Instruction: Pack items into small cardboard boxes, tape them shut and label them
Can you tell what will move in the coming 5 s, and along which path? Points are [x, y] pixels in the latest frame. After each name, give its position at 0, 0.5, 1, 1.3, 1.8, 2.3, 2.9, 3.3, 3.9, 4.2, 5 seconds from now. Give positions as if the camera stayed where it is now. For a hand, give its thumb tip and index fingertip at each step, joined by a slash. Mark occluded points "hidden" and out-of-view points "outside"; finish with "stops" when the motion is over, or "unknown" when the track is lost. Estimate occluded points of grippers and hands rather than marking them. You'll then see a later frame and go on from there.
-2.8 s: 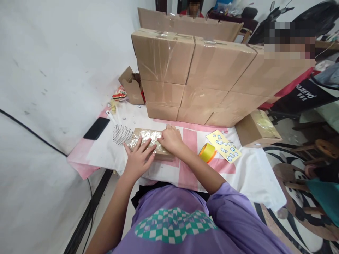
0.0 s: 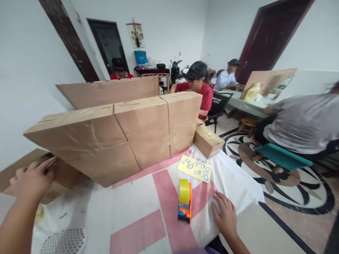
small cardboard box with notched flaps: [40, 178] [82, 200] [120, 220] [117, 224] [114, 223] [117, 224] [113, 231] [120, 242] [126, 253] [125, 244] outside
clear and red rice cracker packet: [49, 180] [49, 180] [49, 180] [29, 186] outside [109, 231] [113, 221] [116, 238] [118, 232] [120, 228] [120, 243]
right hand: [213, 203]/[212, 197] [157, 227]/[150, 181] [142, 242]/[153, 201] [135, 243]/[149, 201] [135, 246]/[148, 200] [133, 249]/[146, 201] [136, 250]/[148, 201] [138, 243]/[152, 197] [141, 246]/[151, 198] [141, 244]/[151, 198] [156, 237]/[144, 232]

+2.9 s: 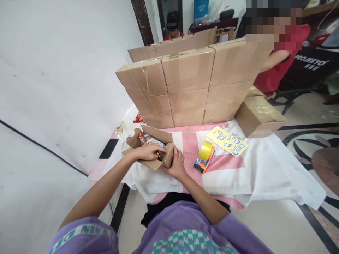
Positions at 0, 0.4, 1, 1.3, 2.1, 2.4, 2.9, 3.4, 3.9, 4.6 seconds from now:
small cardboard box with notched flaps: [152, 148] [155, 150] [157, 160] [157, 155] [156, 159] [158, 154] [159, 156] [157, 163] stops
clear and red rice cracker packet: [153, 144] [153, 148] [154, 151] [156, 149] [154, 150] [154, 150] hidden hidden hidden hidden
orange and blue dispenser with yellow tape: [204, 156] [204, 156] [204, 156] [204, 156] [204, 156] [204, 156] [204, 156] [199, 158] [201, 164] [256, 198]
left hand: [156, 156]/[167, 154] [157, 158]/[164, 153] [141, 148]/[143, 140] [153, 151]/[154, 144] [144, 165]/[143, 150] [143, 148]/[137, 138] [167, 155]/[161, 143] [177, 161]/[174, 150] [196, 179]/[195, 182] [153, 177]/[153, 179]
right hand: [163, 168]/[176, 145] [164, 165]/[179, 144] [166, 167]/[178, 144] [166, 166]/[178, 144] [175, 161]/[169, 156] [173, 146]/[178, 134] [193, 156]/[194, 149] [197, 161]/[197, 156] [209, 169]/[200, 168] [276, 196]/[250, 184]

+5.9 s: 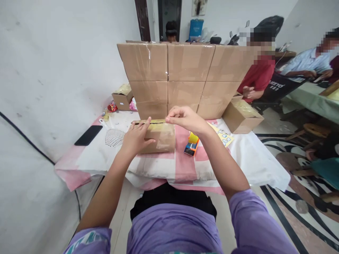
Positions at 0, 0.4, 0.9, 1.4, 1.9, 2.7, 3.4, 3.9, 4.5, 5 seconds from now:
small blue-edged white label: hidden hidden hidden hidden [219, 130] [210, 135] [213, 139] [234, 143] [217, 147] [175, 139]
left hand: [155, 139]/[151, 117] [154, 141]/[154, 132] [157, 142]/[160, 130] [157, 143]/[160, 131] [156, 144]/[159, 132] [208, 139]/[206, 140] [208, 140]/[209, 143] [222, 134]/[218, 137] [213, 121]/[200, 121] [142, 124]/[138, 125]
right hand: [163, 119]/[169, 124] [162, 116]/[163, 109] [213, 132]/[214, 132] [216, 129]/[214, 130] [218, 130]/[218, 131] [213, 135]/[212, 139] [219, 138]/[218, 142] [236, 142]/[234, 147] [219, 148]/[217, 150] [177, 138]/[177, 137]

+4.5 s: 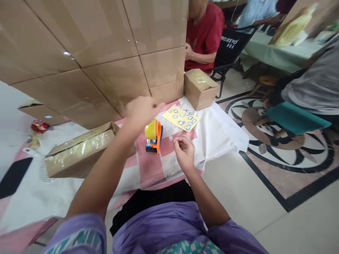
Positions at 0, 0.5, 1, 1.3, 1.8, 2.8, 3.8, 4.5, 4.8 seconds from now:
small cardboard box with notched flaps: [85, 152] [94, 155] [95, 156] [97, 156] [93, 155] [90, 155] [84, 170] [242, 122] [204, 96]
small blue-edged white label: [172, 139] [125, 145] [127, 143] [132, 142] [133, 141] [114, 148] hidden hidden hidden
left hand: [161, 109]/[151, 112] [69, 143]/[72, 143] [73, 144]/[74, 143] [72, 144]/[72, 143] [66, 145]/[68, 143] [61, 145]/[65, 144] [69, 155]/[68, 151] unknown
right hand: [174, 140]/[173, 142] [127, 144]/[127, 141] [128, 143]/[125, 141] [135, 143]/[130, 140] [137, 147]/[133, 142] [118, 156]/[111, 152] [98, 196]/[110, 145] [247, 141]/[293, 128] [204, 109]/[234, 96]

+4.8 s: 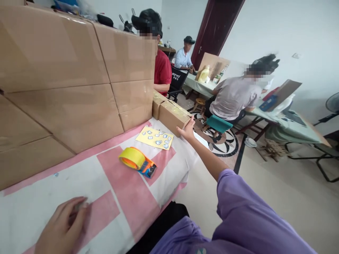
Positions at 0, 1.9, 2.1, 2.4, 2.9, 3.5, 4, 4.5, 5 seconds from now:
small cardboard box with printed mark on flap: outside outside outside outside hidden outside [43, 199] [49, 204] [36, 215]
right hand: [176, 127]/[193, 116] [182, 132]/[185, 129] [182, 131]/[185, 129] [182, 132]/[184, 129] [171, 132]/[171, 127] [31, 209]/[26, 173] [64, 200]/[77, 162] [71, 208]/[81, 165] [69, 212]/[74, 168]

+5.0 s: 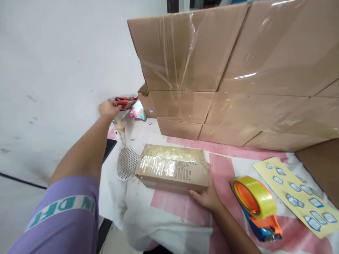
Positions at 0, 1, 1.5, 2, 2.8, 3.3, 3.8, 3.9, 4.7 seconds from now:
small cardboard box with printed mark on flap: [173, 169] [191, 214] [174, 199] [174, 186] [177, 178] [174, 170] [176, 181] [176, 179] [182, 170]
red snack packet: [125, 103] hidden [192, 216] [180, 189] [131, 207] [168, 171] [190, 195] stops
left hand: [122, 106]/[119, 107] [185, 197]/[175, 154] [163, 197]/[170, 196] [164, 197]/[177, 184] [157, 187]/[161, 170] [154, 182]/[153, 161] [151, 180]/[149, 157] [153, 177]/[145, 154] [175, 170]/[173, 160]
right hand: [187, 190]/[201, 160] [285, 189]/[277, 151] [207, 188]/[194, 166] [211, 168]/[191, 146] [172, 171]/[160, 149] [187, 157]/[180, 152] [212, 160]/[200, 154] [207, 166]/[195, 162] [208, 162]/[207, 145]

